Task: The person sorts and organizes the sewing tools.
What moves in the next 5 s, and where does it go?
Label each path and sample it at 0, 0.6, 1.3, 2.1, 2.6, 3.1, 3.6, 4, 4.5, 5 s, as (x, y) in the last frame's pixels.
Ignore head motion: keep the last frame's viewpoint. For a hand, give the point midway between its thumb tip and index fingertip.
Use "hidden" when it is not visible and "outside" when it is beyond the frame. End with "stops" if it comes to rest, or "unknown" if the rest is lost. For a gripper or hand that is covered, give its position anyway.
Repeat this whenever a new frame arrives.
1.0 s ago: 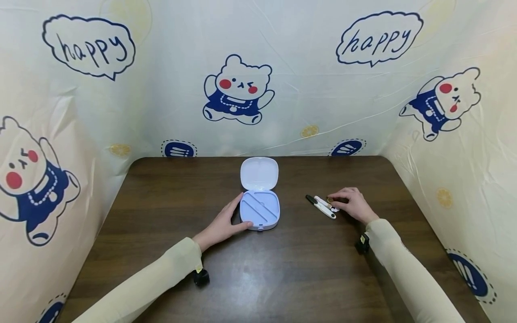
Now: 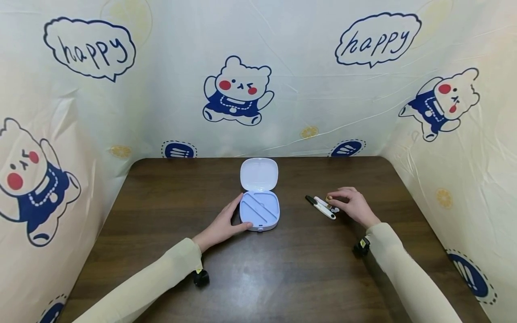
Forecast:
gold ring thimble: (329, 197) (311, 196) (287, 194) (269, 198) (268, 201) stops
right hand: (322, 199) (304, 196) (280, 195) (262, 201) (260, 203) (259, 203) (261, 202) (266, 200) (278, 198) (294, 198)

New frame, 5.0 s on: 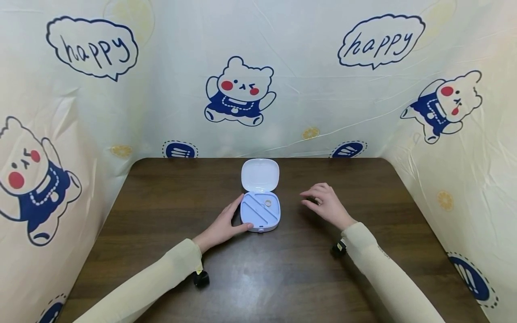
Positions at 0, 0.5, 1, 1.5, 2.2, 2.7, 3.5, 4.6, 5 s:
small pink and white seam ripper: (322, 203) (322, 203) (322, 203) (322, 203) (323, 203) (323, 201) (314, 197) (289, 194) (277, 194)
right hand: (295, 200) (314, 202) (323, 206) (322, 207) (322, 208) (323, 206) (314, 202) (289, 197) (277, 197)

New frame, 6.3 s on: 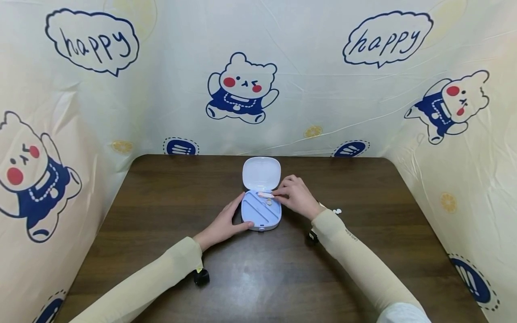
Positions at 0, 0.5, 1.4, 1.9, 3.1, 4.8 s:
right hand: (266, 197) (265, 198) (277, 196) (291, 198) (322, 208) (323, 215)

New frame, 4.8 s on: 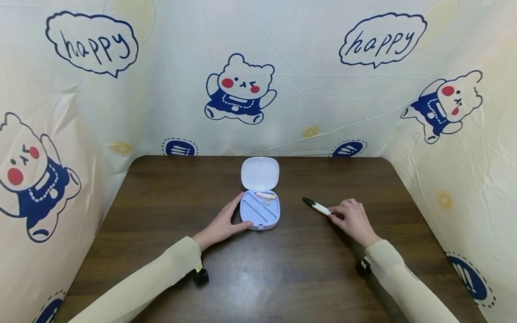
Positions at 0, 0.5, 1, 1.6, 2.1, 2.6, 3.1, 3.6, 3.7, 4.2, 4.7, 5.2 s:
white thread snips with black tip: (318, 207) (318, 206) (315, 206) (303, 200) (282, 202) (266, 207) (262, 205) stops
right hand: (321, 215) (319, 210) (319, 214) (306, 210) (286, 210) (269, 214) stops

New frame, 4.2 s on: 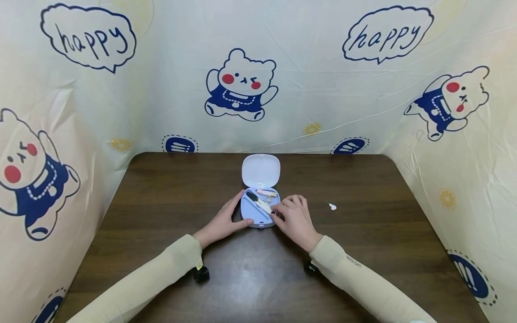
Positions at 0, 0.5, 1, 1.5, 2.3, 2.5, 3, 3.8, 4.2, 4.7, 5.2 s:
small white needle threader: (331, 205) (331, 205) (331, 205) (331, 205) (331, 205) (331, 205) (331, 205) (332, 203) (333, 203) (325, 200) (312, 200)
right hand: (263, 213) (263, 213) (266, 212) (281, 207) (317, 199) (323, 201) (327, 207) (328, 204) (330, 203) (320, 201) (308, 201)

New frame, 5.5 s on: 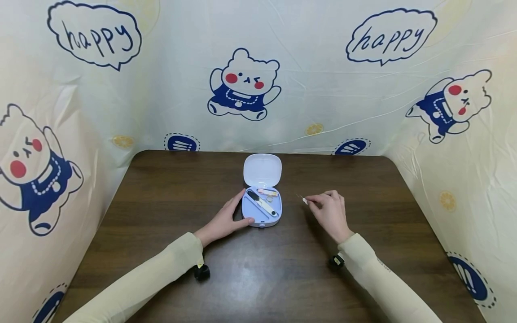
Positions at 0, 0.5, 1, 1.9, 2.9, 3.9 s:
small white needle threader: (305, 200) (290, 203) (276, 205) hidden (257, 216) (257, 217)
right hand: (300, 201) (284, 203) (269, 207) (253, 214) (251, 217) (283, 207)

